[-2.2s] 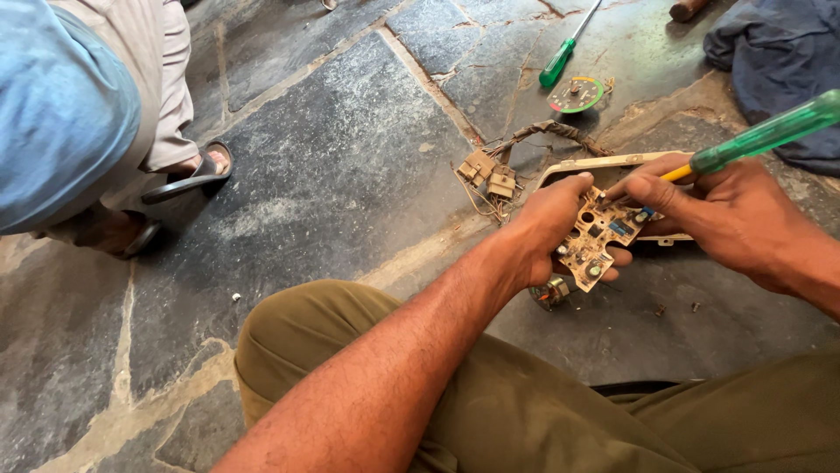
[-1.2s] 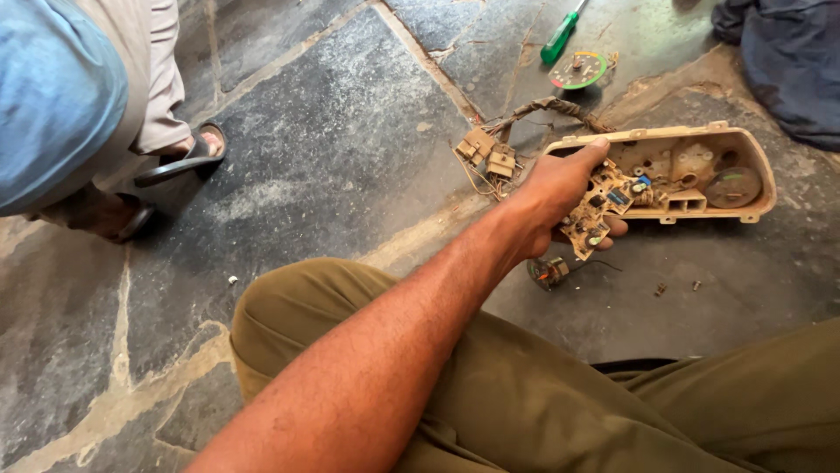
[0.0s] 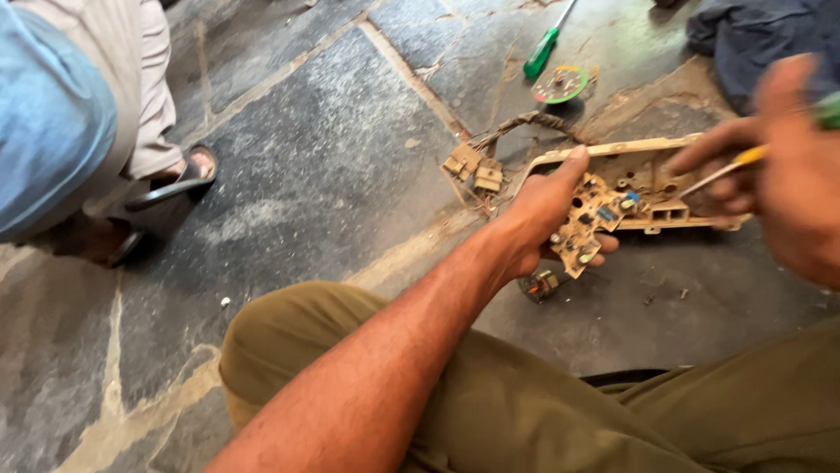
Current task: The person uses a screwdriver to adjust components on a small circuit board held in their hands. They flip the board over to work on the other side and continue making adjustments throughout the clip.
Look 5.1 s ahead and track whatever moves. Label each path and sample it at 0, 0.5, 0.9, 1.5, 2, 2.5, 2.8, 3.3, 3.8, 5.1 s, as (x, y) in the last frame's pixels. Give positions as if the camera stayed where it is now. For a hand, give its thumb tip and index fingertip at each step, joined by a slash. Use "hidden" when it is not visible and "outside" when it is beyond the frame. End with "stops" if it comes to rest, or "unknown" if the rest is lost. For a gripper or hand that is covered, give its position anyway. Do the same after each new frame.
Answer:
small beige circuit board: (589, 223) (587, 223) (588, 225) (589, 202) (593, 207) (591, 208) (593, 212) (584, 238) stops
green screwdriver with yellow-sleeved shaft: (781, 142) (721, 207) (720, 185) (796, 131) (747, 162) (748, 163) (727, 176) (696, 185) (687, 205) (688, 203)
left hand: (582, 148)/(605, 190) (586, 148)/(609, 197) (588, 151)/(611, 197) (540, 124)/(608, 173) (544, 127)/(609, 177) (545, 127)/(608, 177) (555, 131)/(610, 182) (579, 177)/(614, 204) (583, 185)/(607, 209) (580, 196)/(593, 209)
right hand: (684, 133)/(658, 156) (618, 206)/(609, 182) (614, 206)/(619, 197) (720, 102)/(686, 130) (655, 159)/(637, 146) (667, 147)/(648, 133) (639, 172)/(636, 151) (618, 211)/(618, 203) (613, 221)/(614, 212) (612, 215)/(616, 211)

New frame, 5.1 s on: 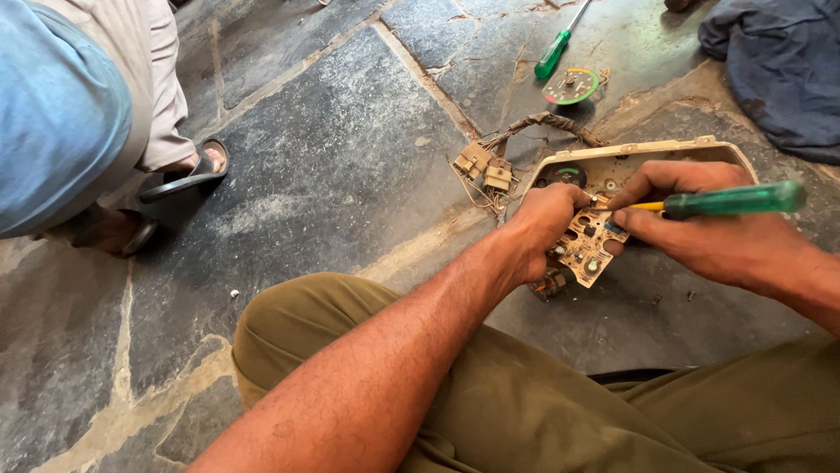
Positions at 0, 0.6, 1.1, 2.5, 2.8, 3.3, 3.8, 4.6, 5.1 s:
green screwdriver with yellow-sleeved shaft: (693, 205) (699, 201) (700, 198) (700, 193) (709, 185) (712, 178) (712, 178) (708, 187) (708, 186)
right hand: (617, 216)/(621, 213) (622, 218)/(627, 217) (623, 214)/(628, 214) (622, 211)/(622, 213) (633, 209)/(626, 210) (637, 200)/(631, 201) (637, 201)/(629, 200) (632, 209)/(623, 212) (628, 206)/(621, 214)

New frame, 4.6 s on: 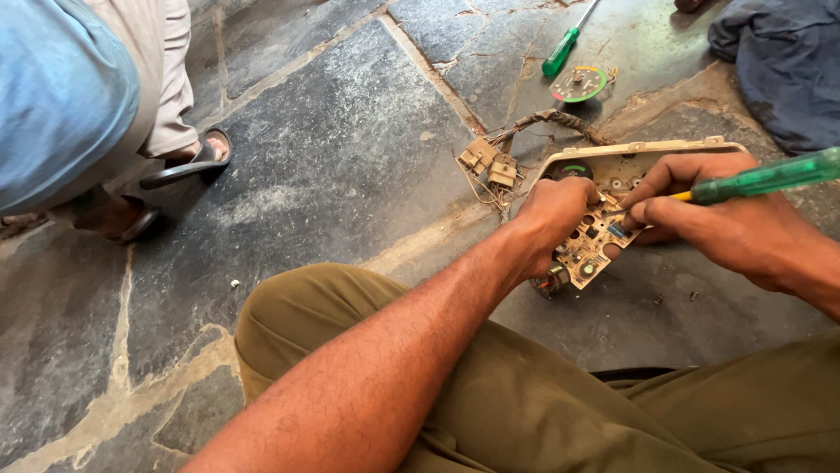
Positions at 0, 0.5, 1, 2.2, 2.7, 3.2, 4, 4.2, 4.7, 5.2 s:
small beige circuit board: (596, 239) (596, 240) (597, 235) (597, 228) (596, 230) (592, 233) (596, 220) (596, 218) (592, 219) (586, 222)
green screwdriver with yellow-sleeved shaft: (719, 189) (719, 189) (723, 189) (724, 186) (719, 198) (700, 225) (711, 202) (714, 198) (699, 207) (690, 214)
left hand: (594, 195)/(600, 209) (596, 196)/(601, 210) (577, 163)/(600, 193) (596, 173)/(600, 197) (596, 172)/(597, 197) (593, 183)/(594, 205) (586, 160)/(593, 187) (576, 151)/(579, 183) (579, 153)/(586, 184) (574, 166)/(569, 195)
right hand: (641, 209)/(632, 213) (637, 206)/(630, 214) (647, 206)/(638, 210) (644, 197)/(641, 190) (646, 211)/(641, 198) (633, 226)/(628, 210) (635, 199)/(635, 181) (642, 195)/(642, 178) (628, 203)/(639, 177) (633, 216)/(632, 194)

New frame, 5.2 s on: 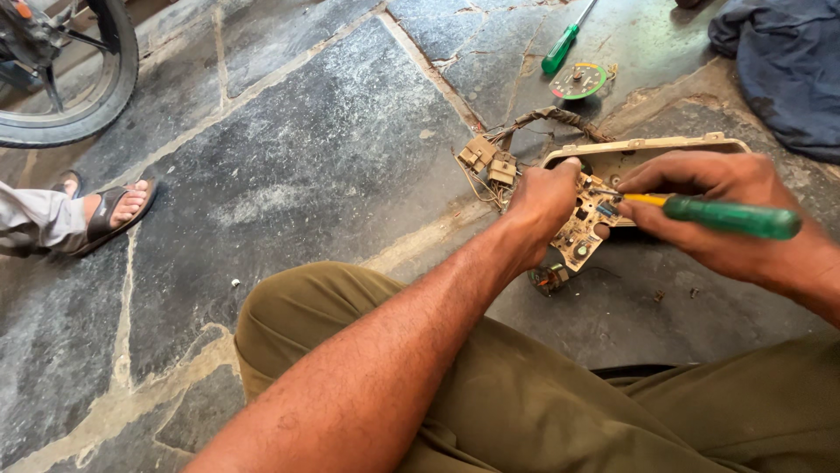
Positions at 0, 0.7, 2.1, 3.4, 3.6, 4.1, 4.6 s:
green screwdriver with yellow-sleeved shaft: (692, 210) (675, 227) (702, 203) (704, 208) (687, 225) (680, 223) (720, 187)
left hand: (574, 163)/(570, 192) (571, 165)/(581, 195) (587, 172)/(585, 211) (589, 167)/(584, 209) (587, 164)/(575, 210) (585, 153)/(579, 201) (588, 157)/(596, 197)
right hand: (634, 213)/(633, 191) (616, 220)/(619, 189) (626, 212)/(625, 198) (627, 213)/(630, 191) (621, 224)/(624, 194) (627, 213)/(625, 188) (642, 200)/(634, 185)

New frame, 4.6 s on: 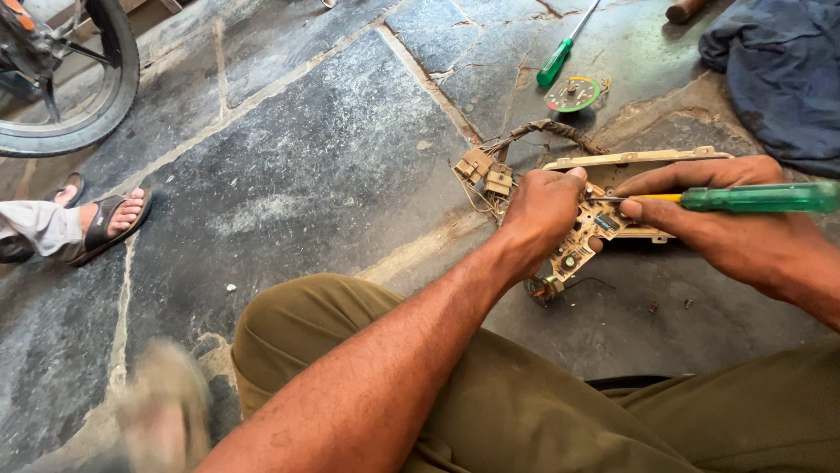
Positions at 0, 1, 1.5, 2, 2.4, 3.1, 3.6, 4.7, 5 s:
green screwdriver with yellow-sleeved shaft: (711, 198) (699, 212) (705, 199) (711, 194) (713, 197) (721, 191) (707, 222) (703, 225) (707, 218)
left hand: (582, 168)/(591, 207) (594, 183)/(584, 220) (584, 177)/(592, 204) (594, 183)/(578, 221) (599, 186)/(597, 222) (601, 184)/(598, 216) (599, 188)/(585, 223) (598, 183)/(584, 220) (596, 174)/(602, 205)

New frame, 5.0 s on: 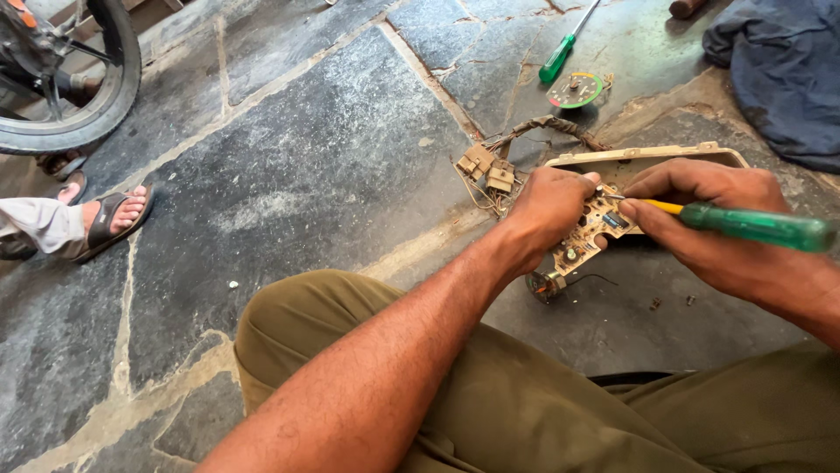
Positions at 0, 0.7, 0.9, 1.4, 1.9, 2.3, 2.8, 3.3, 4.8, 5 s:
small beige circuit board: (592, 226) (596, 219) (595, 221) (593, 227) (593, 223) (592, 218) (595, 213) (602, 211) (599, 226) (600, 225)
green screwdriver with yellow-sleeved shaft: (710, 218) (718, 219) (714, 222) (705, 232) (698, 242) (697, 240) (705, 228) (712, 219) (722, 195) (719, 199)
left hand: (599, 173)/(605, 205) (601, 168)/(603, 196) (601, 167)/(601, 197) (601, 173)/(592, 208) (600, 166)/(593, 200) (599, 160)/(609, 184) (600, 154)/(609, 182) (597, 149)/(606, 184) (602, 170)/(597, 193) (600, 168)/(598, 200)
right hand: (629, 211)/(631, 195) (636, 201)/(643, 189) (633, 210)/(642, 194) (626, 216)/(638, 198) (625, 217)/(636, 199) (626, 218)/(626, 192) (623, 214)/(632, 181) (631, 188)/(645, 172) (640, 195)/(637, 194) (634, 197)/(640, 197)

